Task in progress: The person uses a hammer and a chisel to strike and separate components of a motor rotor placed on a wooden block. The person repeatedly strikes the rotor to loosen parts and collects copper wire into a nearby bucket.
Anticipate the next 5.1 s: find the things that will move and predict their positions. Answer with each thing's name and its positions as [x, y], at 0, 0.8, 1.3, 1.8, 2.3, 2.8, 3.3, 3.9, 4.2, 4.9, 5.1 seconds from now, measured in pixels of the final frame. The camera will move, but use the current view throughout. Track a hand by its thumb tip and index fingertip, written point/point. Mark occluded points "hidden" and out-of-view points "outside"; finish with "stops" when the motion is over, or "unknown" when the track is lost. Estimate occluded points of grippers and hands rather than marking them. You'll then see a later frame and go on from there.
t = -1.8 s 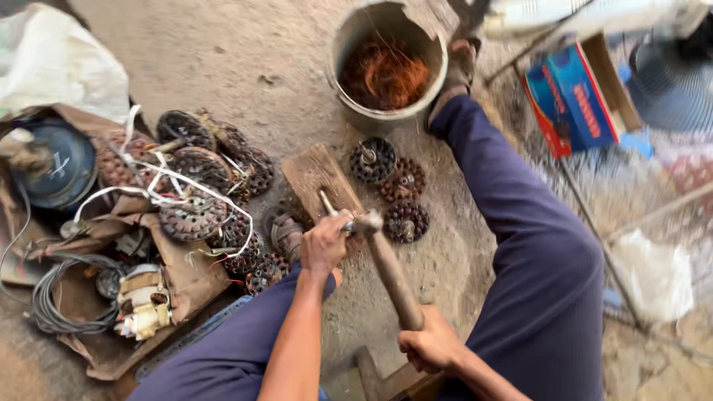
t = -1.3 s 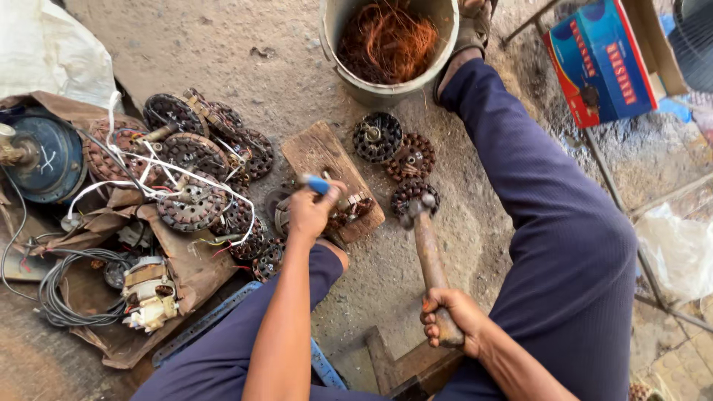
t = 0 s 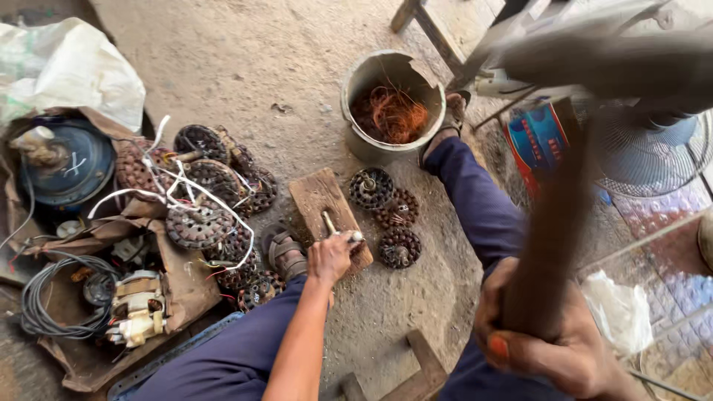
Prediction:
wooden-handled ball-peen hammer: [563, 200] [391, 282] [397, 301] [384, 304] [381, 302] [382, 302] [383, 301] [380, 300] [421, 267] [417, 279] [415, 315]
blue-handled chisel: [350, 239] [339, 232] [301, 214] [331, 237] [319, 222] [317, 245] [336, 236] [330, 242] [343, 240] [359, 236] [344, 229]
left hand: [347, 236]/[355, 225] [346, 237]/[341, 225] [325, 217]/[316, 217] [325, 255]/[320, 243] [330, 225]/[319, 230] [331, 259]/[318, 251] [346, 239]/[345, 230] [340, 243]/[335, 236] [348, 239]/[348, 225] [349, 231]/[363, 219] [346, 232]/[344, 227]
right hand: [492, 344]/[498, 322] [406, 339]/[404, 328] [402, 331]/[401, 333] [383, 327]/[388, 332] [378, 328]/[383, 332] [379, 329]/[385, 333] [382, 328]/[388, 332] [379, 330]/[381, 334] [426, 358]/[426, 347] [419, 329]/[418, 300] [434, 359]/[432, 361]

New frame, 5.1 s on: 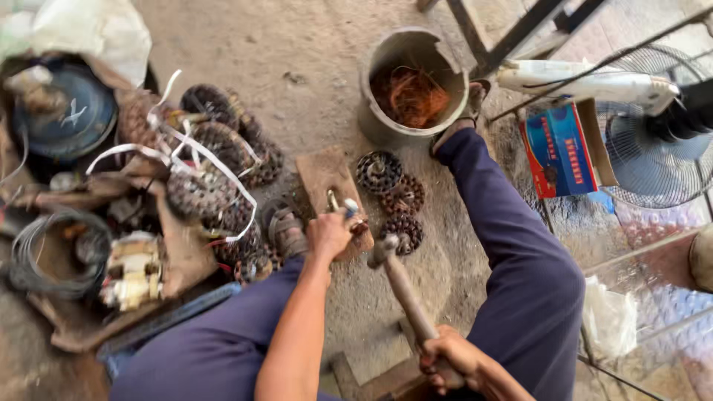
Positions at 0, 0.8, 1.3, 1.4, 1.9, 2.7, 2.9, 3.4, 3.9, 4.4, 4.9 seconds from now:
wooden-handled ball-peen hammer: [410, 303] [443, 266] [458, 239] [621, 227] [401, 279] [360, 319] [356, 311] [349, 313] [363, 307] hidden hidden
blue-handled chisel: [348, 211] [335, 224] [350, 222] [353, 222] [349, 215] [323, 183] [319, 190] [312, 170] [244, 124] [280, 310] [277, 282]
copper-brown motor rotor with shaft: [353, 226] [353, 226] [353, 226] [353, 226] [353, 226] [353, 226] [353, 226] [332, 192] [323, 124] stops
grey motor rotor with shaft: hidden hidden hidden hidden hidden hidden hidden hidden hidden [281, 292] [288, 308]
left hand: [350, 213]/[347, 209] [350, 223]/[347, 215] [351, 221]/[354, 213] [348, 217]/[351, 217] [359, 216]/[355, 202] [332, 182]/[336, 193] [333, 207]/[314, 198] [311, 193]/[307, 174] [252, 137]/[229, 132] [288, 311]/[273, 309] [294, 278]/[270, 272]
right hand: [425, 346]/[422, 349] [465, 370]/[461, 358] [489, 341]/[486, 337] [510, 333]/[508, 296] [417, 331]/[414, 323] [378, 347]/[380, 340] [374, 338]/[374, 330] [372, 342]/[372, 333] [386, 334]/[390, 327] [428, 311]/[432, 313] [433, 312]/[438, 318]

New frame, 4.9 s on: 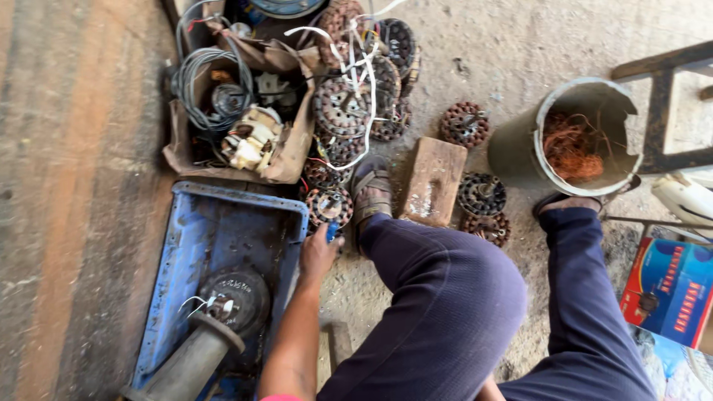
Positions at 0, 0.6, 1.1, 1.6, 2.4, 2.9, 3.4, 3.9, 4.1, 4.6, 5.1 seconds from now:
wooden-handled ball-peen hammer: hidden hidden [393, 307] [391, 317] [402, 300] [413, 313] [419, 296] [411, 295] [409, 295] [408, 295] [402, 293]
blue-handled chisel: [332, 232] [308, 249] [383, 92] [413, 207] [420, 196] [403, 193] [409, 214] [405, 211] [399, 209] [398, 199] [433, 192]
grey motor rotor with shaft: [326, 258] [328, 282] [393, 139] [396, 244] [421, 224] [413, 226] [425, 227] [426, 227] [431, 227] [446, 232] [446, 232]
left hand: [348, 238]/[331, 219] [327, 252]/[321, 251] [398, 113]/[395, 88] [416, 218]/[407, 203] [431, 206]/[431, 196] [414, 207]/[400, 202] [400, 228]/[402, 213] [393, 227]/[397, 217] [391, 225]/[396, 215] [409, 221]/[401, 208] [439, 193]/[438, 189]
right hand: [441, 350]/[441, 358] [424, 329]/[427, 343] [409, 337]/[411, 324] [398, 359]/[402, 354] [403, 336]/[406, 342] [402, 307]/[400, 320] [414, 306]/[411, 310] [394, 306]/[395, 311] [391, 306]/[392, 311] [389, 304]/[389, 307] [381, 301]/[377, 301]

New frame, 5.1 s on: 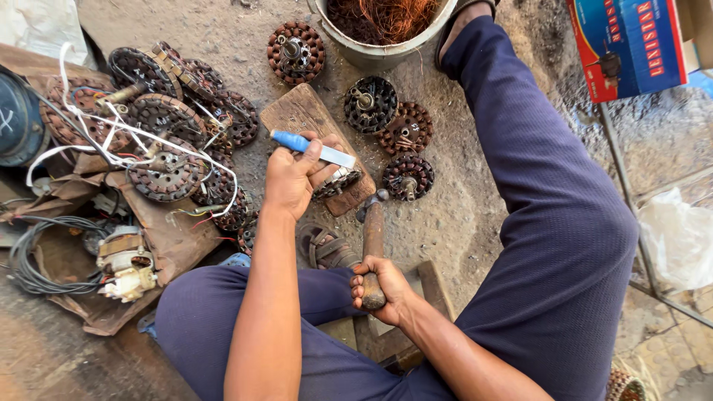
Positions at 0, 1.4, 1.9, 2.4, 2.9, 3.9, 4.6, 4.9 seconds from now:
wooden-handled ball-peen hammer: [373, 244] [366, 248] [375, 240] [442, 222] [422, 244] [456, 215] [453, 193] [521, 190]
blue-handled chisel: [311, 147] [312, 165] [327, 176] [342, 159] [316, 152] [336, 166] [364, 152] [351, 155]
left hand: [314, 144]/[314, 138] [329, 173]/[327, 167] [337, 176]/[334, 165] [348, 165]/[340, 154] [330, 156]/[331, 155] [339, 167]/[337, 152] [349, 155]/[361, 144] [348, 156]/[353, 141]
right hand: [358, 269]/[358, 268] [348, 270]/[350, 271] [360, 259]/[358, 263] [450, 349]/[436, 317] [422, 285]/[424, 286] [462, 352]/[471, 339] [416, 261]/[432, 249] [506, 318]/[509, 309]

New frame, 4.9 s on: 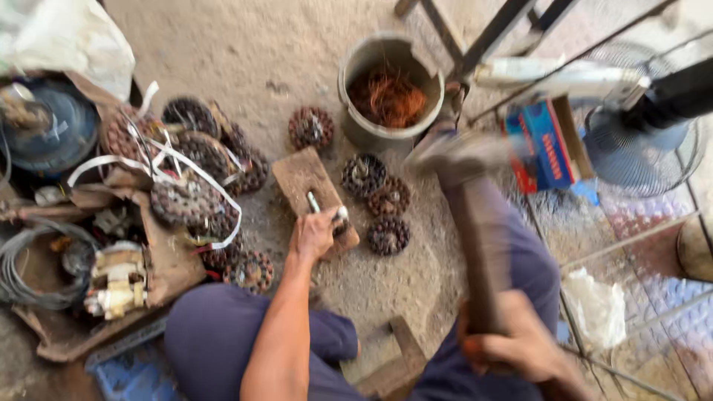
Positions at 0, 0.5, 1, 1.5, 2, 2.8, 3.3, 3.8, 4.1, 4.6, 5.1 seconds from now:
wooden-handled ball-peen hammer: [479, 245] [377, 295] [376, 292] [369, 292] [371, 288] [394, 271] [402, 260] [378, 278] [415, 237] [388, 253] [388, 251]
blue-handled chisel: [338, 217] [330, 223] [354, 235] [305, 218] [301, 217] [320, 227] [330, 225] [323, 221] [328, 219] [331, 222] [318, 208]
left hand: [335, 218]/[340, 206] [338, 227]/[333, 215] [343, 224]/[345, 229] [313, 219]/[314, 223] [315, 221]/[320, 219] [331, 228]/[329, 219] [328, 226]/[331, 216] [328, 227]/[328, 214] [329, 225]/[327, 217] [333, 226]/[328, 215] [323, 212]/[319, 217]
right hand: [473, 347]/[473, 342] [396, 349]/[397, 343] [376, 334]/[378, 339] [367, 330]/[368, 334] [369, 324]/[370, 331] [404, 333]/[407, 332] [420, 324]/[426, 326] [388, 328]/[390, 328] [415, 315]/[412, 307] [400, 317]/[400, 309] [400, 316]/[401, 308]

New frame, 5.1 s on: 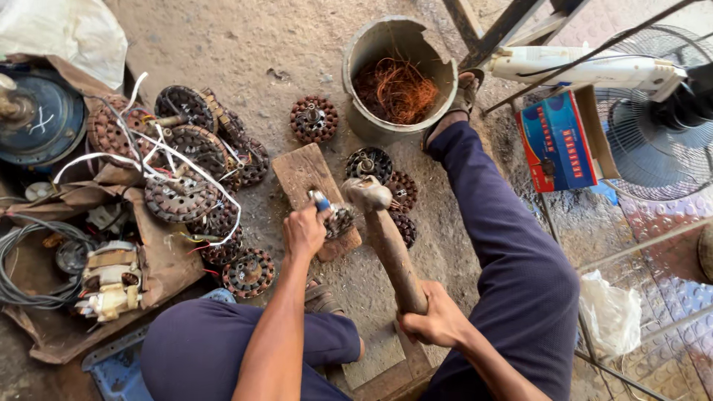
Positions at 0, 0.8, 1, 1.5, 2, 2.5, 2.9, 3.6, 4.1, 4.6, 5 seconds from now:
wooden-handled ball-peen hammer: [393, 252] [380, 257] [391, 295] [389, 295] [387, 298] [387, 294] [388, 292] [416, 245] [402, 283] [407, 288] [422, 276]
blue-handled chisel: [321, 203] [329, 209] [306, 191] [306, 212] [321, 208] [317, 213] [318, 221] [340, 212] [339, 213] [306, 198] [322, 217]
left hand: [327, 207]/[322, 212] [333, 218]/[329, 210] [315, 195]/[323, 201] [314, 242]/[305, 224] [324, 201]/[319, 201] [330, 220]/[327, 214] [329, 221]/[328, 216] [343, 212]/[342, 199] [337, 217]/[337, 211] [322, 200]/[320, 200] [331, 218]/[321, 216]
right hand: [404, 320]/[405, 312] [399, 310]/[400, 305] [397, 345]/[399, 349] [385, 328]/[388, 332] [382, 326]/[385, 328] [383, 322]/[384, 323] [383, 323]/[384, 326] [445, 328]/[450, 317] [418, 341]/[419, 337] [408, 333]/[412, 340] [436, 353]/[438, 350]

